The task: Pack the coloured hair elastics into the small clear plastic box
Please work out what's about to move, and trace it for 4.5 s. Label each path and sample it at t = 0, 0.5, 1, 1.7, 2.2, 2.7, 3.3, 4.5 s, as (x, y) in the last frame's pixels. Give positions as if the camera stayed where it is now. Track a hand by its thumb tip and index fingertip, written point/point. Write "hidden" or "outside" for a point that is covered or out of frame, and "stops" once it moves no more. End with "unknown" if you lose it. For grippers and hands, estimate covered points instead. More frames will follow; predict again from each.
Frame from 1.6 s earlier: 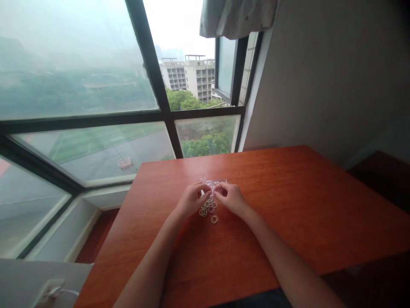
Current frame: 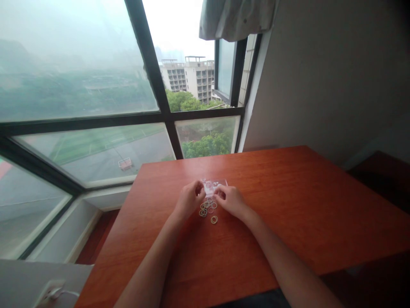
left hand: (203, 191)/(202, 193) (211, 195)/(212, 196) (203, 186)/(204, 185) (209, 189)/(209, 190) (207, 194)/(207, 193) (207, 196)/(206, 197) (205, 195)/(206, 195) (200, 183)/(200, 182)

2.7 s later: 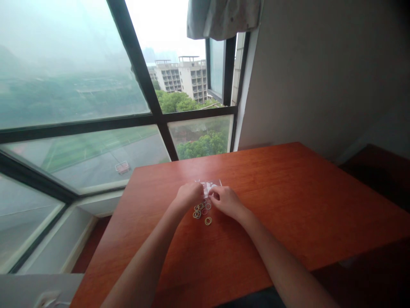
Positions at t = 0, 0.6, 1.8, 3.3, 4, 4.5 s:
pink hair elastic: (205, 212) (205, 212) (206, 210) (209, 193) hidden hidden
left hand: (201, 197)/(201, 198) (200, 197)/(201, 197) (194, 184)/(194, 184) (199, 195)/(200, 197) (193, 184)/(194, 183) (192, 203)/(193, 206)

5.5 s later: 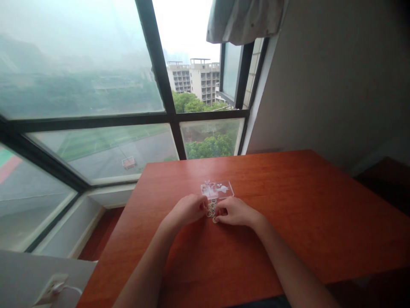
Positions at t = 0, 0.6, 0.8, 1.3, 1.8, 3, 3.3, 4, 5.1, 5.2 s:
pink hair elastic: hidden hidden hidden (215, 205) (216, 204) (214, 197) hidden hidden hidden hidden
green hair elastic: hidden hidden hidden hidden hidden hidden hidden (217, 206) (214, 198) (209, 193)
left hand: (203, 210)/(205, 212) (205, 205)/(206, 207) (210, 202)/(209, 204) (208, 202)/(208, 204) (205, 201)/(205, 203) (208, 200)/(210, 202) (200, 193)/(202, 194) (200, 194)/(202, 194) (210, 199)/(211, 201) (206, 197)/(208, 198)
right hand: (218, 220)/(218, 220) (218, 205)/(218, 206) (217, 201)/(218, 201) (217, 208)/(217, 208) (218, 207)/(217, 207) (216, 199)/(215, 200) (218, 202)/(216, 201) (220, 204)/(220, 205) (218, 199)/(216, 198) (218, 200)/(216, 200)

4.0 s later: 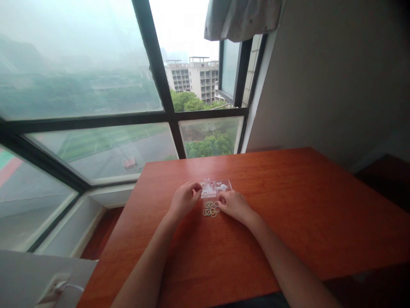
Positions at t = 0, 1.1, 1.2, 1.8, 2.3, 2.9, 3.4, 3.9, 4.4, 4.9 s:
green hair elastic: (217, 204) (214, 197) (208, 192) hidden hidden hidden hidden hidden hidden hidden
green hair elastic: hidden hidden hidden (216, 208) (215, 196) (206, 194) hidden hidden hidden hidden
green hair elastic: hidden hidden hidden hidden hidden hidden hidden (211, 204) (207, 192) (206, 192)
left hand: (199, 193)/(202, 193) (209, 198)/(211, 200) (206, 196)/(207, 197) (200, 193)/(202, 194) (212, 198)/(214, 200) (200, 190)/(200, 191) (206, 207)/(208, 208) (202, 209)/(202, 212) (204, 213)/(207, 215) (208, 213)/(208, 219)
right hand: (220, 202)/(219, 203) (217, 197)/(216, 197) (217, 199)/(216, 199) (219, 207)/(218, 208) (217, 198)/(216, 197) (214, 204)/(215, 205) (215, 205)/(215, 206) (212, 205)/(213, 206) (210, 191)/(209, 191) (216, 187)/(214, 186)

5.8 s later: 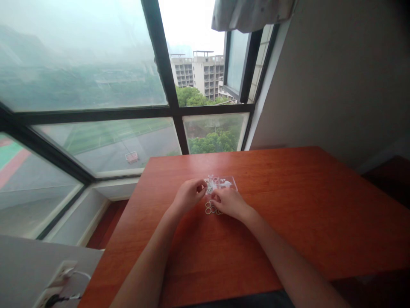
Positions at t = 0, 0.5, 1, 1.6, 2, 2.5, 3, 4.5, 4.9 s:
green hair elastic: (212, 200) (212, 190) (210, 187) hidden hidden hidden hidden hidden hidden
green hair elastic: (213, 210) (213, 210) (213, 210) (214, 206) (207, 188) (208, 189) hidden hidden hidden
yellow hair elastic: (220, 204) (220, 204) (220, 204) (220, 204) (220, 204) (219, 203) (218, 184) hidden hidden
yellow hair elastic: (208, 204) (208, 204) (208, 204) (208, 204) (208, 204) (208, 204) (209, 201) (211, 200) (215, 185)
left hand: (204, 190)/(206, 190) (204, 200)/(206, 203) (209, 208)/(210, 210) (209, 207)/(210, 209) (205, 188)/(205, 189) (204, 187)/(204, 185) (204, 202)/(206, 205) (205, 203)/(207, 205) (212, 187)/(213, 189)
right hand: (213, 201)/(213, 200) (215, 192)/(214, 192) (217, 185)/(215, 184) (223, 185)/(221, 185) (222, 197)/(220, 198) (222, 202)/(220, 203) (221, 185)/(219, 185) (223, 186)/(222, 185) (227, 191)/(224, 192)

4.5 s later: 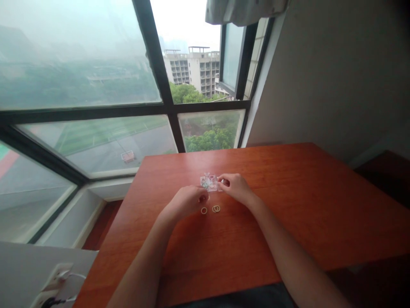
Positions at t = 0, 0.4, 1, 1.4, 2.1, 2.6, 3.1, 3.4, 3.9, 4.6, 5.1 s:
yellow hair elastic: (207, 198) (211, 183) hidden hidden hidden hidden hidden hidden hidden hidden hidden
yellow hair elastic: (215, 209) (215, 209) (215, 208) (213, 188) (218, 179) hidden hidden hidden hidden hidden hidden
yellow hair elastic: (204, 210) (204, 210) (204, 210) (204, 210) (203, 211) (210, 187) (211, 183) hidden hidden hidden hidden
yellow hair elastic: (217, 208) (217, 208) (217, 208) (217, 208) (217, 208) (217, 208) (217, 208) (214, 209) (213, 183) hidden hidden
left hand: (201, 201)/(204, 204) (208, 185)/(210, 187) (199, 191)/(201, 193) (197, 198)/(200, 201) (199, 208)/(202, 213) (205, 190)/(209, 190) (206, 184)/(208, 185) (198, 187)/(201, 187) (200, 191)/(202, 193) (202, 184)/(198, 174) (206, 194)/(202, 175)
right hand: (220, 184)/(218, 183) (224, 189)/(220, 190) (219, 204)/(216, 203) (216, 191)/(215, 191) (221, 180)/(220, 179) (222, 186)/(220, 187) (222, 196)/(217, 197) (216, 210)/(215, 209) (216, 185)/(215, 184) (231, 176)/(233, 178) (220, 184)/(221, 169)

